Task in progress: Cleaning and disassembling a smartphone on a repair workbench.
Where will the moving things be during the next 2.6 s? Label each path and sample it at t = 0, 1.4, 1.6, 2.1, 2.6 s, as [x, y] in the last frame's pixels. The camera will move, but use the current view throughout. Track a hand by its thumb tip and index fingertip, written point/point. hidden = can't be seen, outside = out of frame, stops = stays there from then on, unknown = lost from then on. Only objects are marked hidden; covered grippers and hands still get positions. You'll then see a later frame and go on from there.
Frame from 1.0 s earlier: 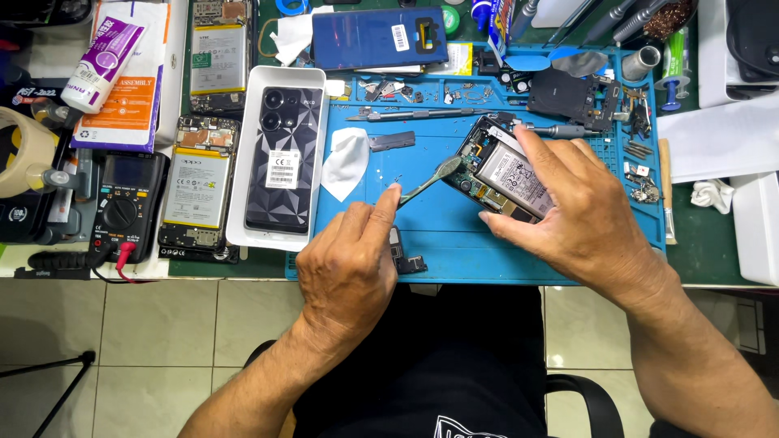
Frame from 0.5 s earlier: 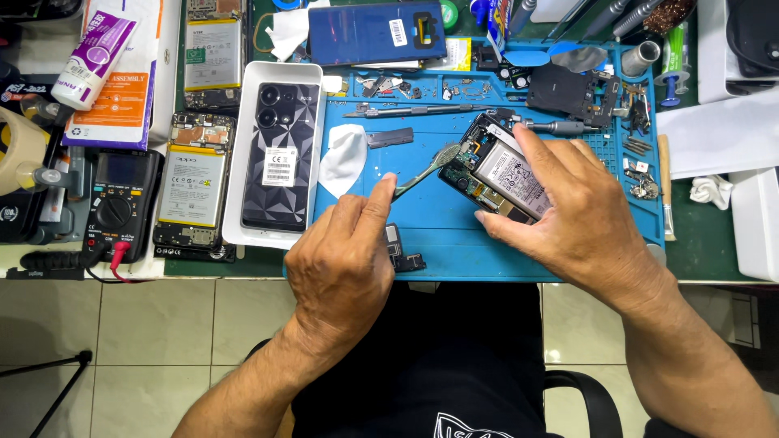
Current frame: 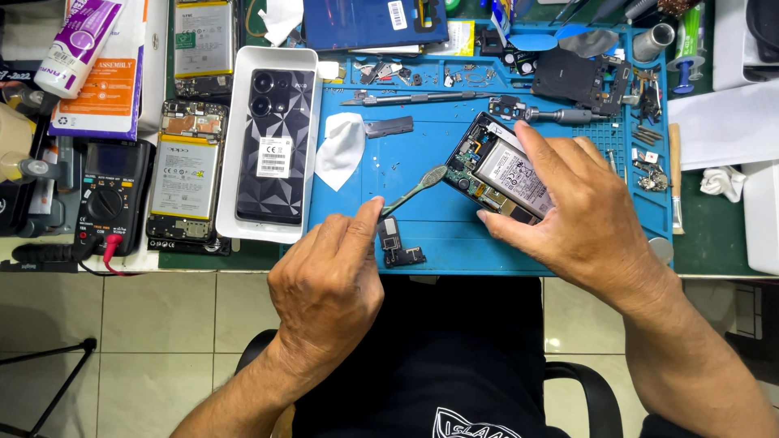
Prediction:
small grey-green toothbrush: [409, 195] [416, 199] [420, 200] [423, 204] [424, 211]
opened black smartphone with exposed battery: [505, 174] [499, 186] [498, 187] [494, 192] [501, 193]
left hand: [343, 230]/[376, 197] [352, 229]/[383, 202] [351, 234]/[385, 202] [355, 240]/[384, 206] [362, 246]/[385, 215]
right hand: [484, 216]/[521, 125] [483, 224]/[517, 139] [480, 224]/[515, 141] [475, 229]/[510, 144] [479, 227]/[517, 145]

